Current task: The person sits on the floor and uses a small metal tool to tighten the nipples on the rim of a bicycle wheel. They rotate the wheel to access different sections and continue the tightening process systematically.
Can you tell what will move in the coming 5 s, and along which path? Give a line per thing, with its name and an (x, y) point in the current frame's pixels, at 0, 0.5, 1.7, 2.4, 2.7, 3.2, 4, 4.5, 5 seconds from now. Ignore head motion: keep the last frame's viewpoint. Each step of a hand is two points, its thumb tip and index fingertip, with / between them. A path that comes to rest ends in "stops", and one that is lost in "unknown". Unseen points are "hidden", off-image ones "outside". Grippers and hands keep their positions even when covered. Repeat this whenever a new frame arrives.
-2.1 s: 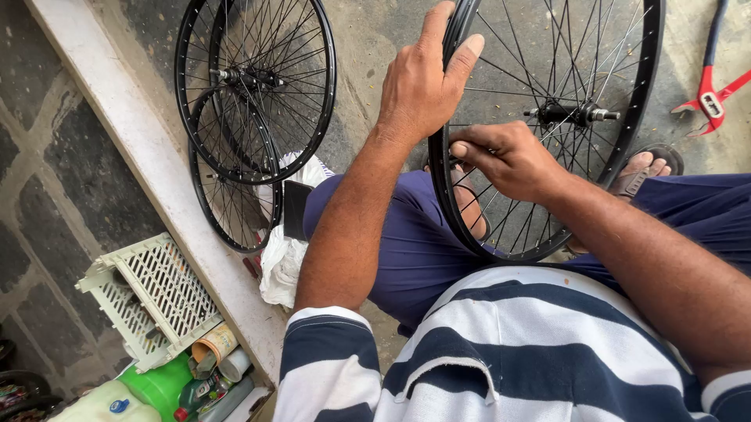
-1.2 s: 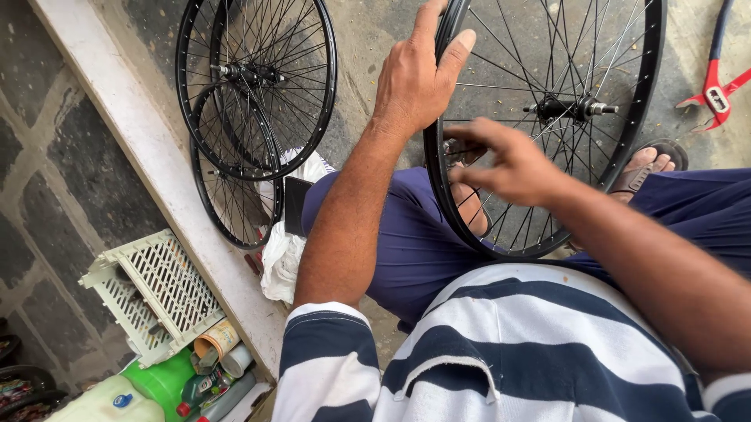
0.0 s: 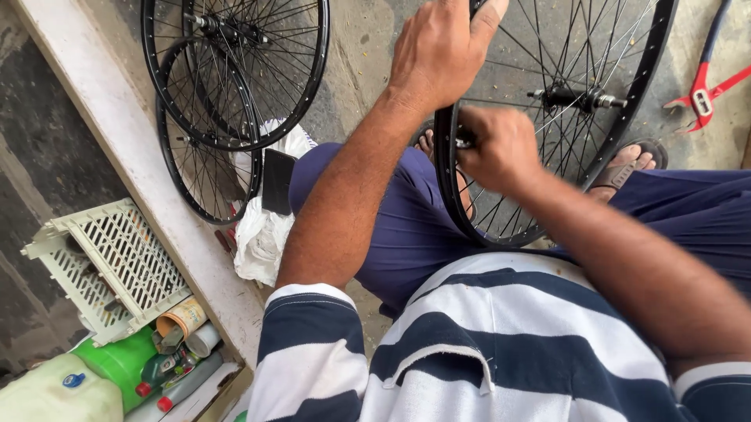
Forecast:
black spoked bicycle wheel: (556, 96) (559, 96) (571, 91) (561, 86) (559, 91) (559, 99) (567, 98) (573, 94) (565, 92)
small round metal spoke wrench: (464, 140) (466, 144) (466, 145) (455, 150) (459, 151) (459, 162) (469, 123) (473, 126) (466, 122)
left hand: (493, 9)/(474, 3) (495, 8)/outside outside outside outside/(460, 6) (490, 6)/outside (494, 32)/outside (499, 25)/outside (495, 19)/outside
right hand: (449, 141)/(465, 133) (461, 155)/(473, 134) (468, 171)/(463, 140) (455, 166)/(459, 132) (460, 167)/(453, 134) (465, 173)/(461, 157) (477, 141)/(471, 130) (459, 141)/(472, 111) (464, 155)/(471, 119)

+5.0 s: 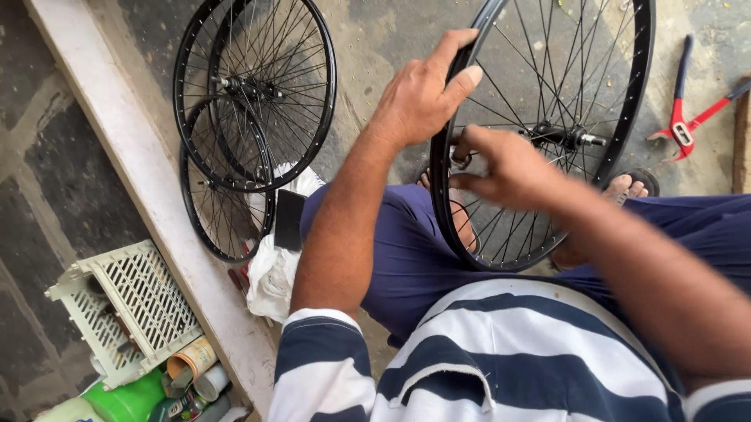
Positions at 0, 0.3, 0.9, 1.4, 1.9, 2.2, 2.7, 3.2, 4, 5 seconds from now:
small round metal spoke wrench: (460, 157) (458, 163) (461, 153) (469, 157) (461, 156) (457, 159) (458, 154) (457, 162) (452, 170) (463, 147)
left hand: (479, 70)/(472, 30) (482, 69)/(476, 28) (480, 70)/(475, 27) (485, 67)/(480, 25) (480, 66)/(474, 23) (482, 67)/(475, 26) (476, 64)/(473, 32) (476, 66)/(472, 34) (494, 45)/(488, 3) (488, 73)/(481, 30)
right hand: (460, 187)/(464, 154) (455, 164)/(458, 148) (461, 176)/(478, 153) (456, 163)/(462, 148) (449, 155)/(461, 131) (460, 166)/(445, 150) (464, 175)/(462, 155) (453, 180)/(456, 159) (445, 185)/(445, 161) (458, 159)/(473, 143)

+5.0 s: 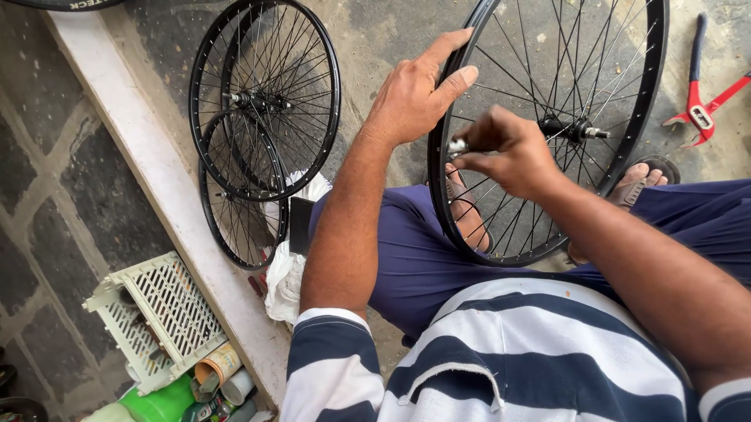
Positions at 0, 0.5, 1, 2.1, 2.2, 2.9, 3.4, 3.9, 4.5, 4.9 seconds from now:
left hand: (477, 72)/(467, 30) (469, 74)/(461, 33) (469, 74)/(460, 33) (468, 71)/(460, 31) (469, 73)/(461, 30) (467, 75)/(460, 31) (466, 79)/(459, 37) (467, 79)/(459, 36) (470, 73)/(461, 29) (469, 59)/(462, 30)
right hand: (454, 159)/(468, 142) (450, 165)/(451, 141) (449, 169)/(449, 133) (443, 160)/(450, 135) (445, 168)/(444, 144) (448, 160)/(445, 141) (445, 152)/(453, 140) (442, 162)/(446, 133) (445, 156)/(450, 141) (457, 160)/(452, 131)

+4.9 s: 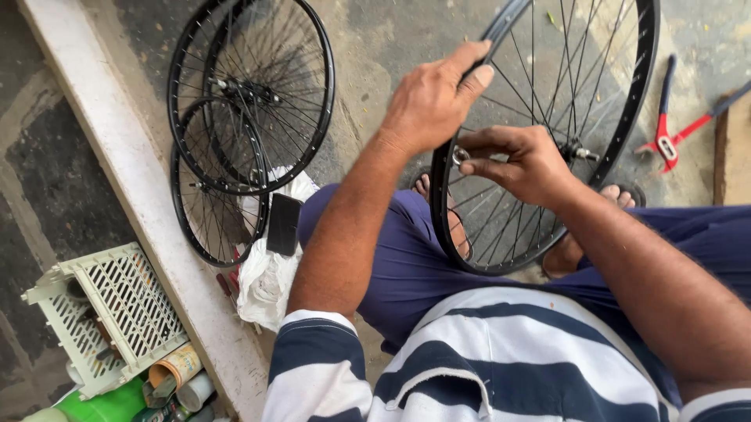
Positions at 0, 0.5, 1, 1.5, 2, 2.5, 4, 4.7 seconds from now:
small round metal spoke wrench: (460, 154) (459, 158) (455, 160) (463, 181) (474, 133) (459, 144) (459, 149) (457, 151)
left hand: (487, 72)/(482, 44) (491, 64)/(487, 39) (485, 69)/(481, 43) (483, 99)/(495, 32) (477, 88)/(469, 67) (483, 83)/(467, 73) (487, 66)/(476, 45) (491, 74)/(480, 46)
right hand: (464, 168)/(460, 141) (449, 179)/(463, 165) (456, 167)/(446, 146) (463, 186)/(459, 174) (466, 150)/(476, 133) (454, 160)/(460, 139) (451, 166)/(470, 139) (458, 172)/(463, 153)

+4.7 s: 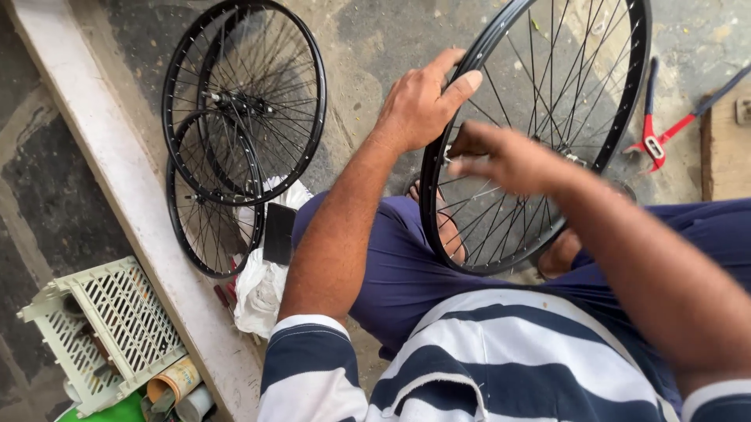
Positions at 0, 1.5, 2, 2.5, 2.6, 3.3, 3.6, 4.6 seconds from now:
small round metal spoke wrench: (449, 152) (450, 164) (459, 152) (456, 162) (456, 163) (451, 171) (459, 152) (448, 156)
left hand: (478, 75)/(466, 49) (476, 82)/(466, 62) (473, 71)/(466, 54) (486, 77)/(473, 55) (484, 80)/(476, 66) (479, 80)/(470, 60) (478, 73)/(471, 54) (472, 91)/(443, 111)
right hand: (451, 172)/(455, 154) (448, 180)/(455, 164) (445, 172)/(451, 148) (462, 170)/(454, 145) (457, 169)/(440, 157) (442, 167)/(453, 155) (448, 175)/(456, 148) (451, 160)/(451, 148)

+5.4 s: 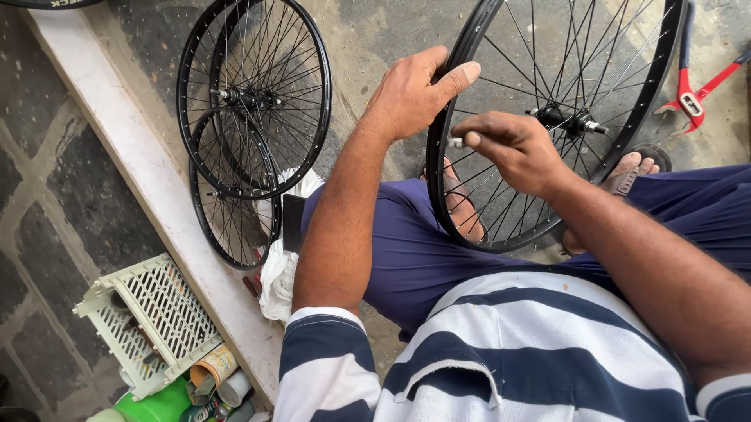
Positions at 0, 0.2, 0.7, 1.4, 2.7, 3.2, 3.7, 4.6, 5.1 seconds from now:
black spoked bicycle wheel: (555, 115) (553, 115) (553, 114) (548, 111) (543, 113) (544, 108) (538, 117) (548, 109) (548, 109)
left hand: (475, 69)/(444, 91) (472, 68)/(444, 91) (474, 69)/(445, 82) (470, 66)/(447, 85) (468, 51)/(441, 89) (472, 48)/(446, 75) (469, 57)/(449, 81) (474, 54)/(448, 86) (483, 52)/(463, 71)
right hand: (466, 141)/(454, 133) (459, 154)/(461, 146) (450, 159)/(459, 134) (459, 153)/(458, 138) (445, 150)/(452, 135) (448, 151)/(447, 134) (450, 158)/(458, 140) (454, 153)/(458, 140) (462, 164)/(456, 141)

